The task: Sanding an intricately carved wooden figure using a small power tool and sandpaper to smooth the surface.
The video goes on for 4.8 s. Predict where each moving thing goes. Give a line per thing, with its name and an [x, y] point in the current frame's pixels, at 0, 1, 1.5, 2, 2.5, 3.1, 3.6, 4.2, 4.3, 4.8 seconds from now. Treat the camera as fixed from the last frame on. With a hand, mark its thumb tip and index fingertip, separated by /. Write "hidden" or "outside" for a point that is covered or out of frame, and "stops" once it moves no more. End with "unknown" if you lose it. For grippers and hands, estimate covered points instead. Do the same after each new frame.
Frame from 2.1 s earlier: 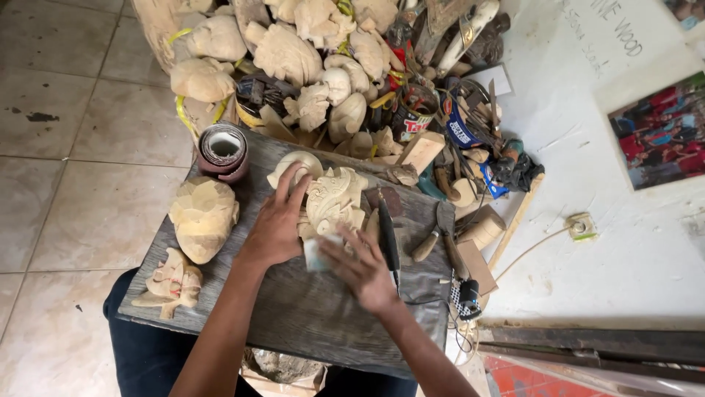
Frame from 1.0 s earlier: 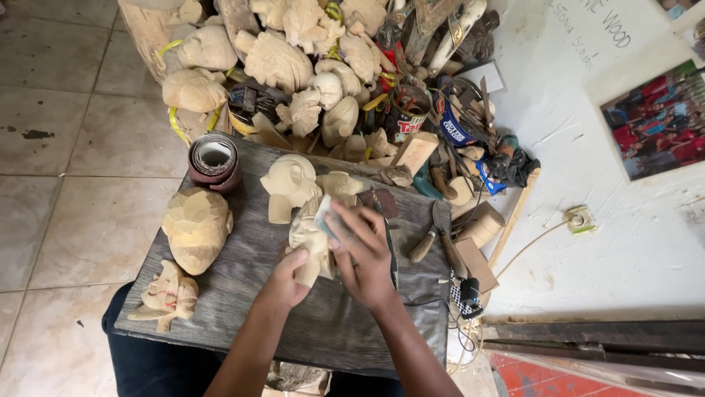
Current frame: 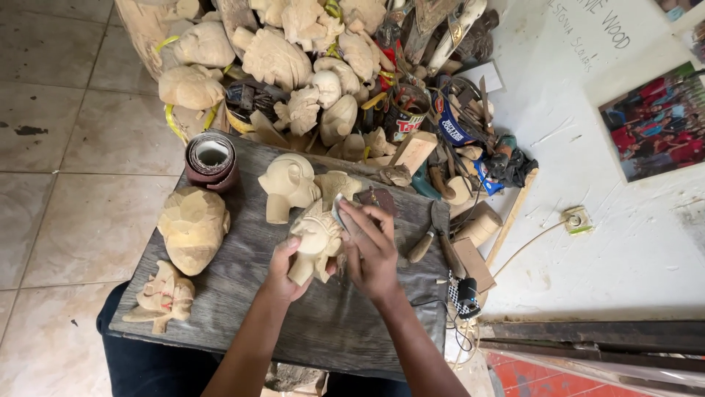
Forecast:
ornately carved wooden puppet head: [317, 236] [311, 190] [311, 180] [311, 202] [311, 200] [322, 206] [319, 213] stops
folded sandpaper with pale blue backing: [340, 212] [339, 188] [346, 202] [331, 183] [330, 191] [335, 192] [338, 199] [334, 209] [335, 206] [342, 191]
left hand: [301, 237]/[330, 224] [278, 178]/[301, 172] [303, 188]/[288, 165] [296, 178]/[291, 173] [303, 172]/[297, 168] [316, 195]/[306, 176] [312, 198]/[308, 182] stops
right hand: [348, 231]/[342, 212] [344, 206]/[340, 190] [355, 213]/[345, 200] [340, 199]/[332, 184] [323, 208]/[332, 185] [334, 211]/[330, 200] [338, 216]/[330, 206] [328, 214]/[328, 204] [332, 216]/[329, 207] [341, 196]/[340, 186]

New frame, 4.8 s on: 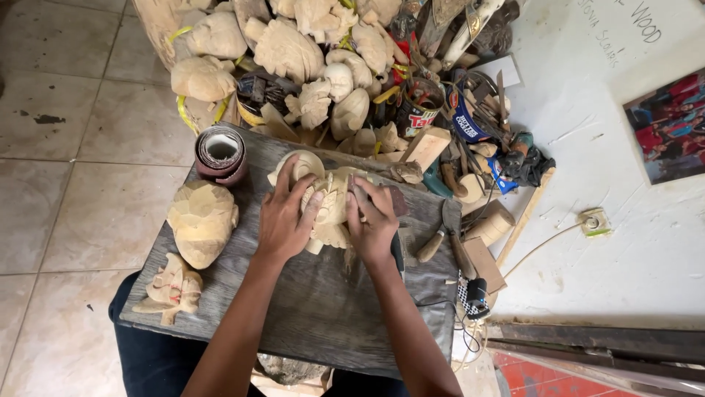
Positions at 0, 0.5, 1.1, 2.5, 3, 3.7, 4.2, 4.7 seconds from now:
folded sandpaper with pale blue backing: [354, 189] [350, 200] [354, 187] [346, 213] [339, 229] [346, 201] [347, 206] [345, 212]
right hand: [352, 194]/[352, 184] [342, 204]/[342, 196] [348, 191]/[349, 187] [335, 213]/[340, 205] [328, 230]/[330, 222] [339, 214]/[343, 202] [337, 219]/[342, 210] [333, 226]/[335, 215]

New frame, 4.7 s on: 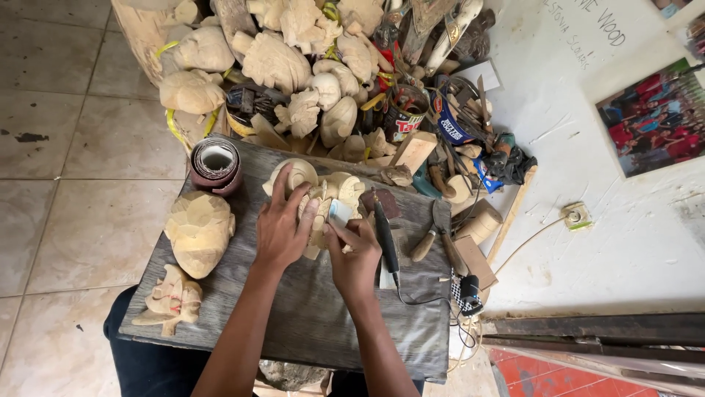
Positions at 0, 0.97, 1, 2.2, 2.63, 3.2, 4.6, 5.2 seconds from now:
folded sandpaper with pale blue backing: [340, 213] [342, 201] [346, 196] [347, 217] [343, 223] [347, 214] [344, 216] [357, 185]
right hand: [329, 227]/[331, 216] [332, 216]/[335, 209] [335, 210]/[337, 203] [335, 229]/[338, 223] [334, 231]/[335, 229] [336, 229]/[341, 219] [322, 231]/[341, 208] [357, 198]/[359, 181]

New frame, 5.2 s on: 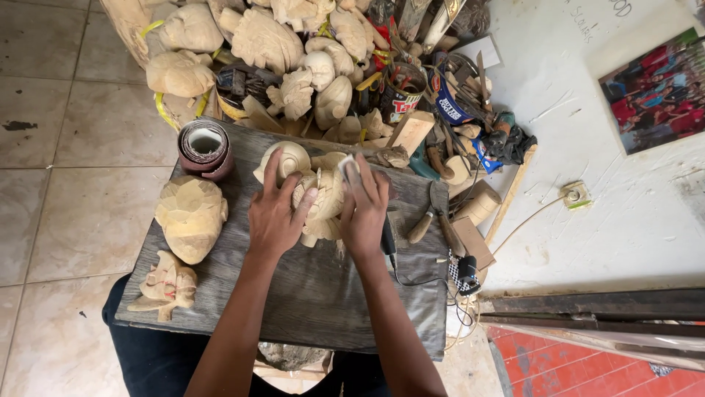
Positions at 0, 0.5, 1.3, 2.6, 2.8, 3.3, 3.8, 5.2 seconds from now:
folded sandpaper with pale blue backing: [348, 169] [339, 178] [330, 197] [356, 182] [339, 190] [337, 185] [338, 178] [328, 214]
right hand: [349, 183]/[350, 164] [353, 193]/[341, 176] [334, 213]/[330, 196] [357, 193]/[354, 179] [342, 204]/[336, 191] [342, 198]/[334, 186] [347, 194]/[336, 182] [327, 225]/[324, 214]

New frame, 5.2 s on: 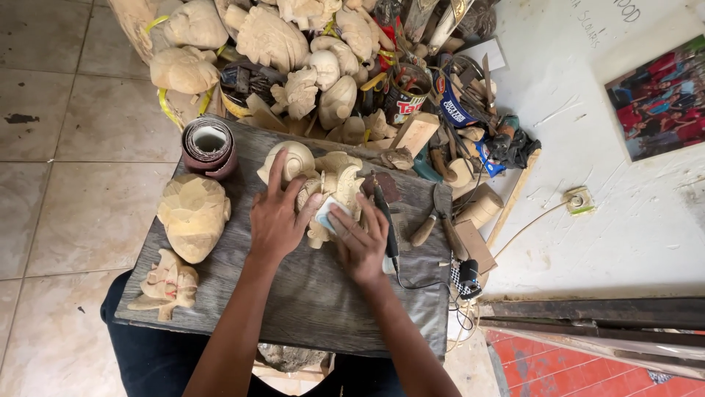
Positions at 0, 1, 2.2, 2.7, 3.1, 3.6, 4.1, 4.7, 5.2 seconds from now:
folded sandpaper with pale blue backing: [332, 215] [349, 198] [343, 201] [351, 192] [346, 199] [348, 197] [344, 204] [348, 185] [349, 185]
right hand: [330, 226]/[327, 215] [357, 206]/[351, 193] [342, 208]/[348, 196] [351, 199]/[358, 188] [341, 206]/[346, 197] [344, 204]/[349, 195] [341, 209]/[345, 199] [347, 195]/[352, 181] [349, 193]/[354, 178]

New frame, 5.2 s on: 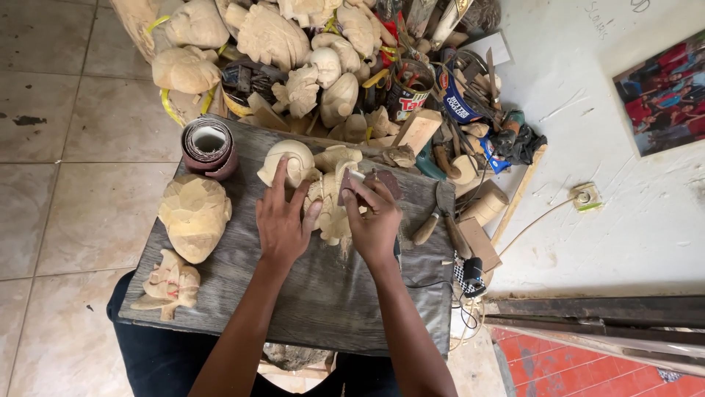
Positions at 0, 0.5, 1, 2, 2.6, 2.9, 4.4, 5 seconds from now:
ornately carved wooden puppet head: [331, 204] [330, 205] [329, 206] [334, 199] [339, 199] [337, 201] [317, 225] [318, 224]
folded sandpaper with pale blue backing: [350, 184] [351, 189] [342, 187] [356, 196] [378, 182] [373, 185] [342, 212] [341, 207]
left hand: [322, 203]/[308, 184] [322, 202]/[309, 182] [323, 202]/[310, 181] [324, 201]/[311, 182] [323, 203]/[309, 182] [338, 219]/[311, 184] [327, 248]/[308, 193] [317, 248]/[300, 187]
right hand: [351, 192]/[355, 177] [351, 197]/[353, 181] [342, 196]/[342, 182] [353, 205]/[356, 190] [376, 192]/[380, 179] [373, 194]/[377, 181] [352, 217]/[340, 215] [354, 217]/[338, 210]

